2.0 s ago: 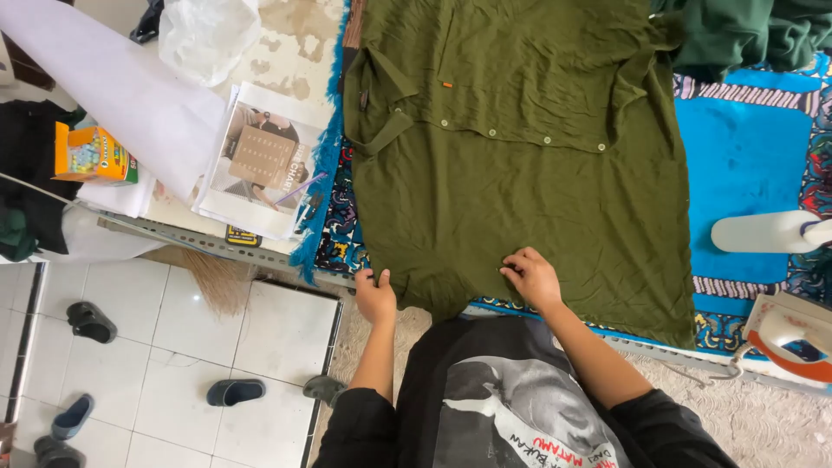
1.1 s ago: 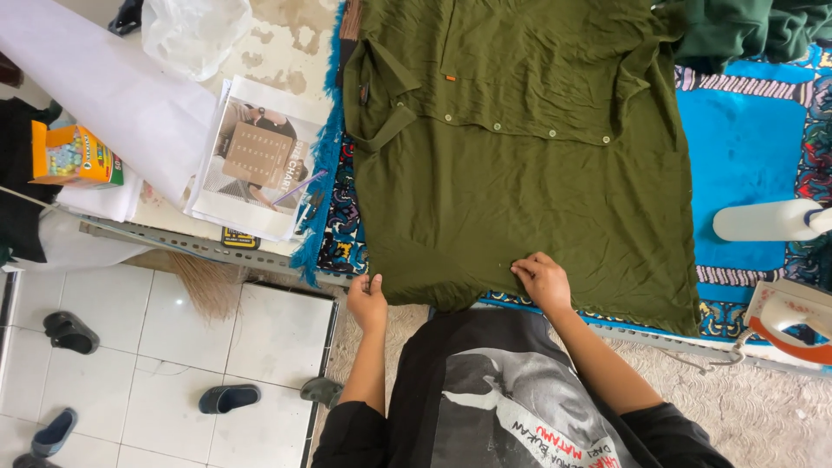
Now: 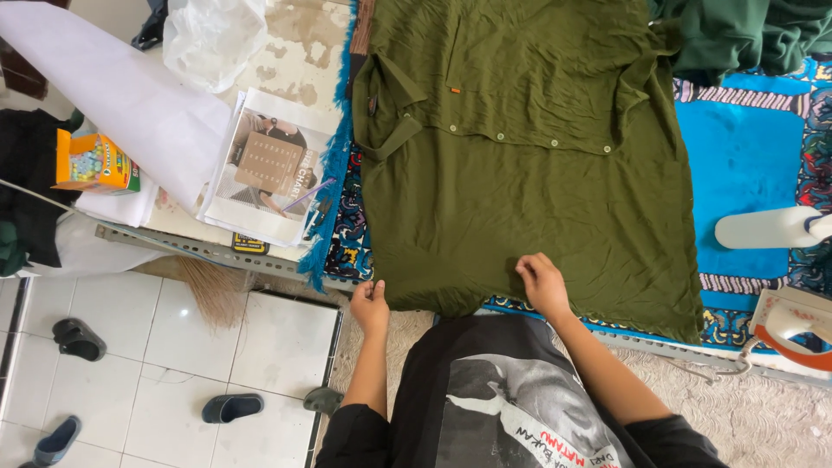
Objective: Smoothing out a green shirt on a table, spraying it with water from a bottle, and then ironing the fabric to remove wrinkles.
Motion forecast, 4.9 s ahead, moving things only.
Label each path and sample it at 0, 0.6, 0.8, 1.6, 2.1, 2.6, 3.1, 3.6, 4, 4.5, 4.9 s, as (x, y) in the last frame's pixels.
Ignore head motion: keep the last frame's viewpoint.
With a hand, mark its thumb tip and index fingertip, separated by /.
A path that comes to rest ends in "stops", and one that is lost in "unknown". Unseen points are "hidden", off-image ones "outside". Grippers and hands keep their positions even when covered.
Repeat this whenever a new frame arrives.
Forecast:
left hand: (382, 282)/(374, 284) (408, 232)/(406, 229) (437, 187)/(430, 180) (386, 228)/(394, 230) (353, 308)/(345, 307) (369, 276)/(366, 282) (388, 270)/(375, 281) (366, 283)/(362, 288) (456, 270)/(445, 244) (461, 275)/(449, 249) (462, 276)/(445, 249)
right hand: (518, 269)/(519, 267) (638, 404)/(630, 416) (598, 407)/(608, 415) (582, 419)/(588, 420) (682, 353)/(683, 353) (670, 304)/(706, 308) (698, 311)/(705, 317) (690, 311)/(696, 314) (606, 204)/(606, 199) (602, 181)/(600, 178) (664, 262)/(658, 264)

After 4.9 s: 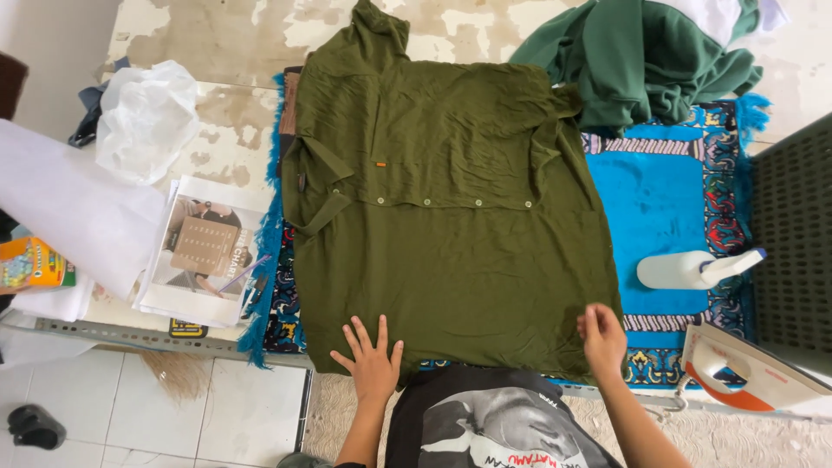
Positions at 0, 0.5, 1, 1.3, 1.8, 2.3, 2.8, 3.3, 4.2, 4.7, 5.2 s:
olive green button-up shirt: (443, 216) (449, 217) (453, 220) (447, 222) (450, 220) (451, 218) (460, 213) (469, 214) (450, 222) (451, 225) (470, 219)
left hand: (400, 341)/(382, 314) (427, 305)/(412, 286) (571, 201)/(574, 198) (579, 184)/(604, 180) (598, 164)/(605, 169) (584, 175)/(594, 174) (612, 210)/(606, 190) (603, 232)/(605, 232) (587, 232)/(616, 229) (587, 228)/(596, 235) (615, 270)/(630, 250)
right hand: (591, 310)/(587, 311) (639, 412)/(632, 416) (611, 367)/(628, 356) (609, 381)/(625, 378) (613, 386)/(620, 392) (609, 385)/(617, 390) (612, 384)/(630, 384) (621, 384)/(623, 383) (626, 380)/(633, 373) (628, 389)/(631, 396) (604, 359)/(625, 331)

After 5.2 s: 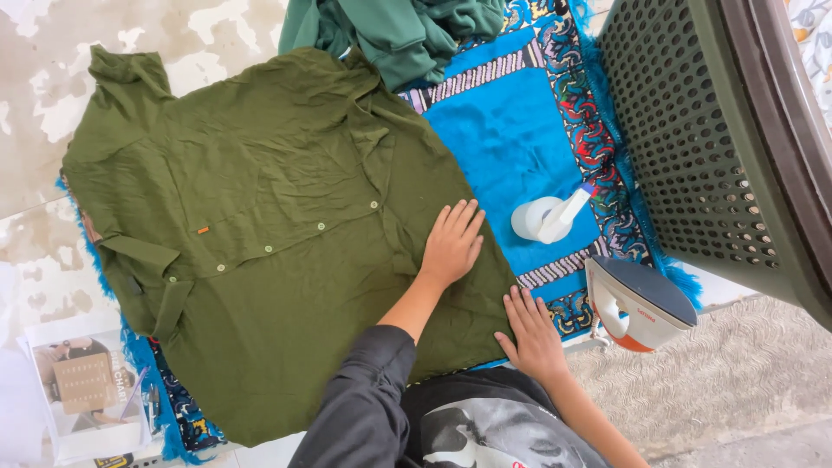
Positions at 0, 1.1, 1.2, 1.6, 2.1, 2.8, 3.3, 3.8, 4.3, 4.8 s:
white spray bottle: (545, 218) (545, 218) (545, 218) (545, 218) (523, 240) (565, 381) (567, 380) (588, 393) (554, 169) (570, 157)
left hand: (480, 233)/(484, 207) (483, 281)/(478, 247) (470, 332)/(476, 304) (424, 375)/(421, 349) (402, 392)/(392, 367) (415, 384)/(409, 359) (413, 383)/(407, 360) (426, 372)/(424, 348) (403, 388)/(397, 365) (417, 378)/(415, 360)
right hand: (497, 332)/(508, 296) (552, 362)/(553, 349) (588, 358)/(603, 360) (533, 321)/(559, 304) (513, 231)/(528, 193) (539, 381)/(544, 353) (541, 384)/(548, 361) (556, 405)/(567, 369) (536, 160)/(582, 143) (534, 300)/(572, 278)

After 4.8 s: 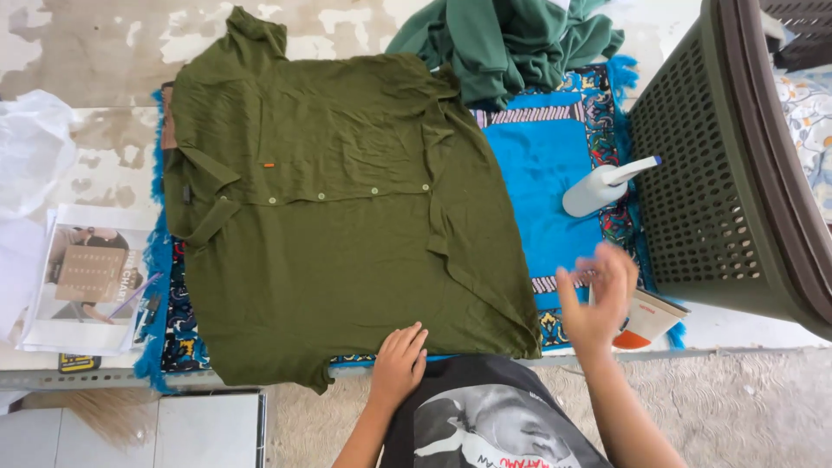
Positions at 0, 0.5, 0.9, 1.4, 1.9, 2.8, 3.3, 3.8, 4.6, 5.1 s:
white and orange iron: (649, 319) (634, 309) (588, 312) (542, 300) (548, 324) (535, 285) (529, 260) (526, 251) (518, 212) (527, 251)
left hand: (424, 349)/(426, 331) (442, 336)/(442, 312) (421, 335)/(410, 304) stops
right hand: (565, 270)/(603, 252) (602, 329)/(632, 330) (593, 317)/(602, 321) (541, 300)/(558, 289) (550, 327)/(565, 316) (535, 275)/(553, 272) (529, 246)/(550, 250) (526, 236)/(547, 240) (516, 196)/(537, 201) (527, 238)/(550, 242)

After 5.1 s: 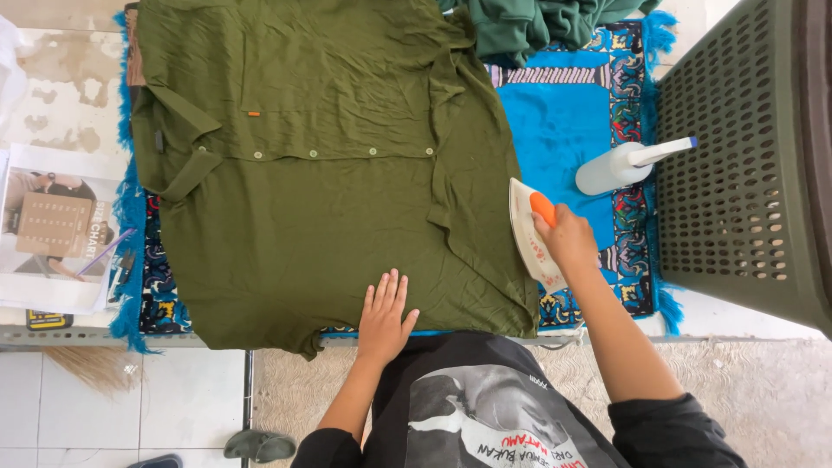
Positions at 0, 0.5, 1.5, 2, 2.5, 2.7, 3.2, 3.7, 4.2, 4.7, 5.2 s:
olive green button-up shirt: (333, 166) (333, 166) (333, 166) (333, 166) (334, 172) (334, 170) (334, 175) (338, 177) (338, 180) stops
white and orange iron: (534, 231) (546, 305) (547, 304) (547, 283) (549, 300) (549, 281) (546, 294) (549, 269) (530, 281) (535, 313) (594, 269)
left hand: (416, 310)/(405, 277) (417, 310)/(406, 277) (416, 310)/(405, 277) (504, 318)/(517, 295) (506, 327)/(508, 329) (510, 328)/(514, 335) (519, 350)/(514, 359) (528, 372)/(526, 374) stops
right hand: (534, 216)/(557, 221) (544, 306)/(567, 306) (544, 301)/(565, 300) (543, 274)/(565, 278) (546, 284)/(560, 294) (547, 264)/(566, 278) (539, 279)/(560, 287) (543, 255)/(557, 263) (535, 279)/(546, 272) (543, 319)/(550, 307) (597, 268)/(604, 263)

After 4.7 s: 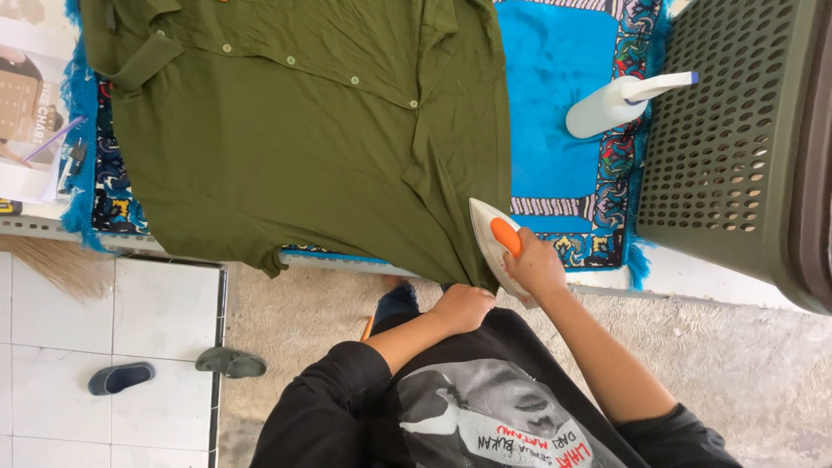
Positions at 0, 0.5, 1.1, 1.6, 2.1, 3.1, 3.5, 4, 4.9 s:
white and orange iron: (501, 250) (566, 211) (624, 231) stops
left hand: (488, 305)/(488, 312) (487, 308)/(489, 311) (482, 305)/(484, 306) (479, 306)/(479, 310) (482, 306)/(481, 309) (431, 184)/(397, 167) (439, 145)/(418, 154) (481, 77)/(472, 81) (496, 78)/(499, 73)
right hand: (508, 257)/(517, 247) (570, 210)/(578, 207) (612, 248)/(631, 242) (537, 286)/(541, 284) (505, 267)/(505, 263) (499, 281)/(502, 274) (503, 276)/(501, 276) (495, 275)/(499, 271) (498, 270)/(503, 272)

